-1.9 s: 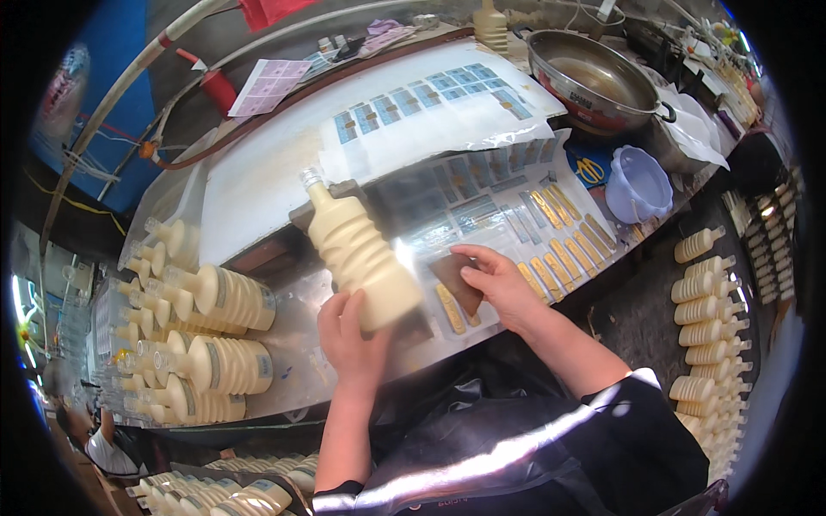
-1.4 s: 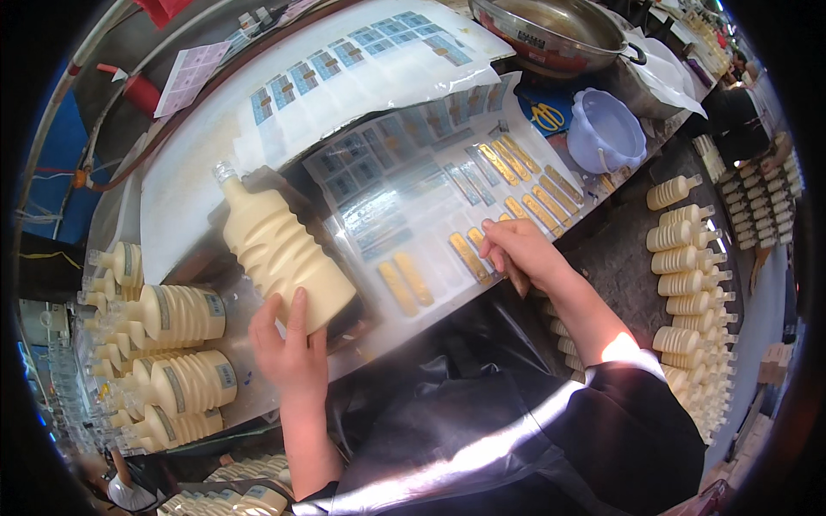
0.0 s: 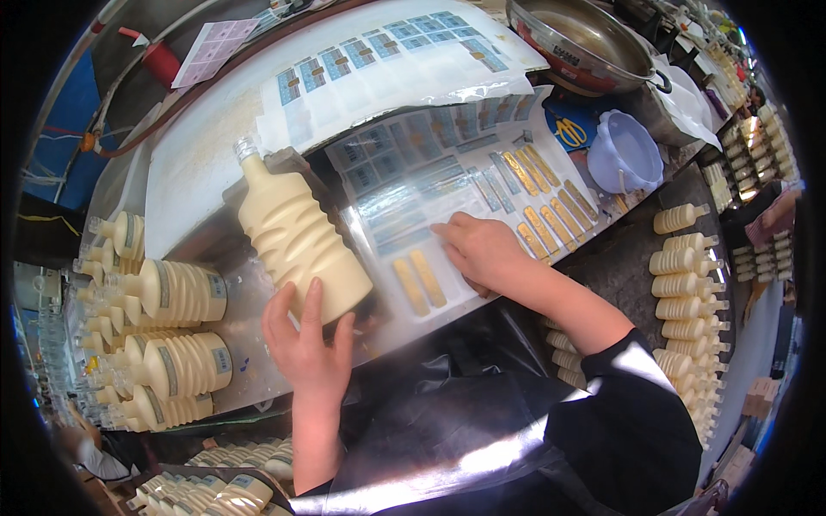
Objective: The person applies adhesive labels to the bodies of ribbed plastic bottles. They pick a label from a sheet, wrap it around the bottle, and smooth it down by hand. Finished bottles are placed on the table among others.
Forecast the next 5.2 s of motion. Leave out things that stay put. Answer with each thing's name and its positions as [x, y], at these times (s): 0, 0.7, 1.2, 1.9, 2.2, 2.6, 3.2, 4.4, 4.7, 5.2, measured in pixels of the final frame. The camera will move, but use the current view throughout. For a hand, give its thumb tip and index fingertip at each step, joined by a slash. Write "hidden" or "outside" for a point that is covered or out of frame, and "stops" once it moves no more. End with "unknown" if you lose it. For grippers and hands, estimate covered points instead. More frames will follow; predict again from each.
flat brown scraper: [478, 285] hidden hidden [490, 340] [444, 311] [349, 241] [351, 228] [360, 234] [357, 235] [368, 237]
narrow blue-grey strip label: hidden [446, 219] [460, 273] [377, 247] [331, 233] [270, 215] [283, 205] stops
left hand: [342, 317]/[318, 281] [345, 317]/[315, 284] [438, 324]/[440, 315] [442, 313]/[441, 317] [351, 304]/[351, 307] [248, 217]/[252, 225] [259, 211]/[257, 204] [255, 216]/[256, 209] [252, 218]/[254, 211] [264, 227]/[254, 215]
right hand: [455, 243]/[444, 225] [467, 256]/[455, 241] [473, 316]/[468, 299] [452, 311]/[432, 277] [369, 288]/[366, 293] [286, 199]/[300, 200] [296, 191]/[309, 193] [302, 188]/[312, 183] [297, 192]/[312, 184] [310, 188]/[306, 185]

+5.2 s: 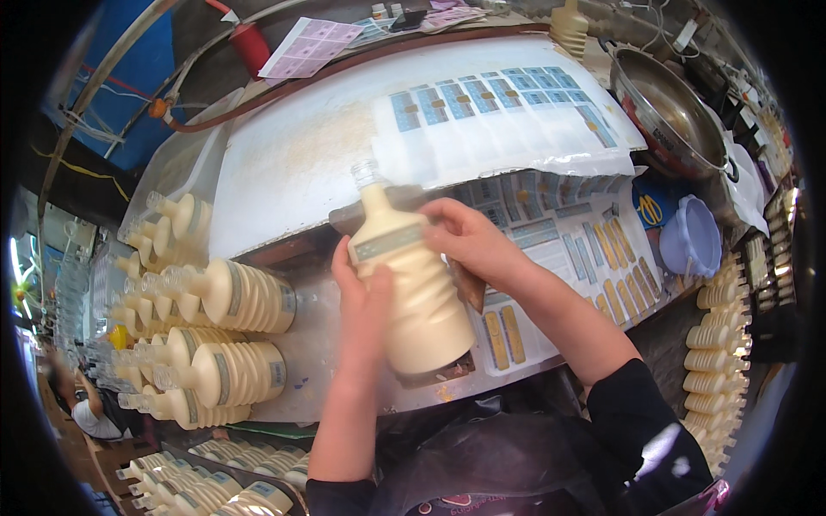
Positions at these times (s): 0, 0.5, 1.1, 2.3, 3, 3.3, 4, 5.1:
flat brown scraper: [471, 288] [457, 291] [470, 322] [479, 309] [470, 273] [464, 281] [464, 264] [393, 187]
left hand: [368, 257]/[350, 238] [355, 251]/[351, 236] [395, 292]/[353, 256] [429, 289]/[361, 253] [351, 243]/[359, 232] [358, 245]/[356, 232] [336, 244]/[354, 231] [413, 279]/[366, 242]
right hand: [423, 228]/[415, 222] [411, 231]/[413, 224] [443, 253]/[421, 232] [453, 255]/[433, 229] [427, 216]/[410, 218] [419, 221]/[410, 226] [434, 207]/[420, 211] [416, 183]/[412, 152]

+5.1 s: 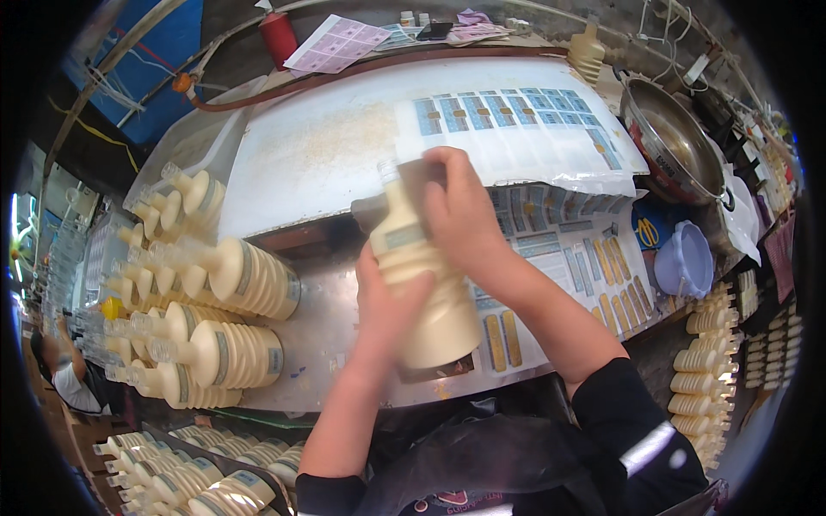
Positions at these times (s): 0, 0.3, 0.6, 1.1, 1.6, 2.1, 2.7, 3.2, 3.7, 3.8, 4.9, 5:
flat brown scraper: [418, 184] [384, 183] [375, 187] [445, 188] [444, 193] [371, 185] [443, 181] [374, 180] [450, 187] [463, 186] [614, 212] [611, 214]
left hand: [427, 274]/[382, 236] [440, 272]/[382, 235] [456, 265]/[391, 225] [380, 231]/[388, 229] [375, 240]/[381, 229] [367, 237]/[384, 223] [384, 235]/[388, 229] [373, 235]/[384, 224] [373, 242]/[377, 233] [371, 244]/[375, 234] [410, 326]/[370, 288] [410, 325]/[370, 288]
right hand: [441, 183]/[440, 153] [398, 187]/[394, 168] [391, 211]/[383, 175] [454, 186]/[454, 161] [455, 192]/[455, 168] [379, 196]/[382, 183] [456, 188]/[454, 163] [382, 195]/[381, 176] [459, 197]/[463, 165] [478, 190]/[478, 162] [622, 174]/[611, 156] [618, 173]/[608, 157]

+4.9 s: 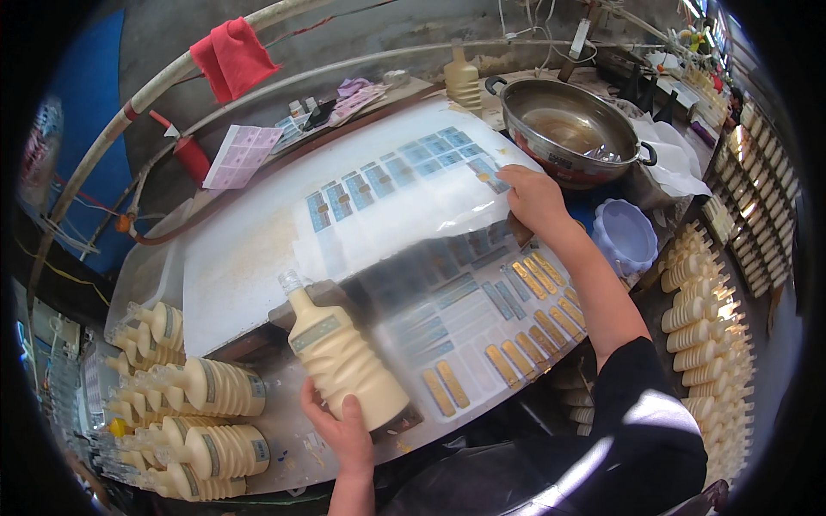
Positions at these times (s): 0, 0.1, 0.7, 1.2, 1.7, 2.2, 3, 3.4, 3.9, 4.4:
flat brown scraper: [520, 230] [518, 233] [510, 315] [437, 299] [441, 294] [444, 425] [424, 420] [425, 417] [427, 416] [425, 426]
rectangular blue label: hidden hidden hidden hidden hidden [384, 383] [372, 400] stops
left hand: [350, 400]/[309, 377] [348, 400]/[308, 377] [343, 399]/[306, 377] [352, 397]/[311, 377] [359, 400]/[321, 377] [367, 417]/[331, 389] [346, 398]/[321, 380] [351, 396]/[327, 380] [383, 406]/[324, 385] [357, 400]/[324, 381]
right hand: [515, 189]/[500, 177] [511, 190]/[497, 179] [483, 284]/[476, 270] [419, 269]/[421, 268] [424, 260]/[420, 258] [393, 391]/[383, 381] [382, 385]/[391, 345] [379, 386]/[387, 349] [374, 387]/[388, 354] [375, 393]/[382, 350]

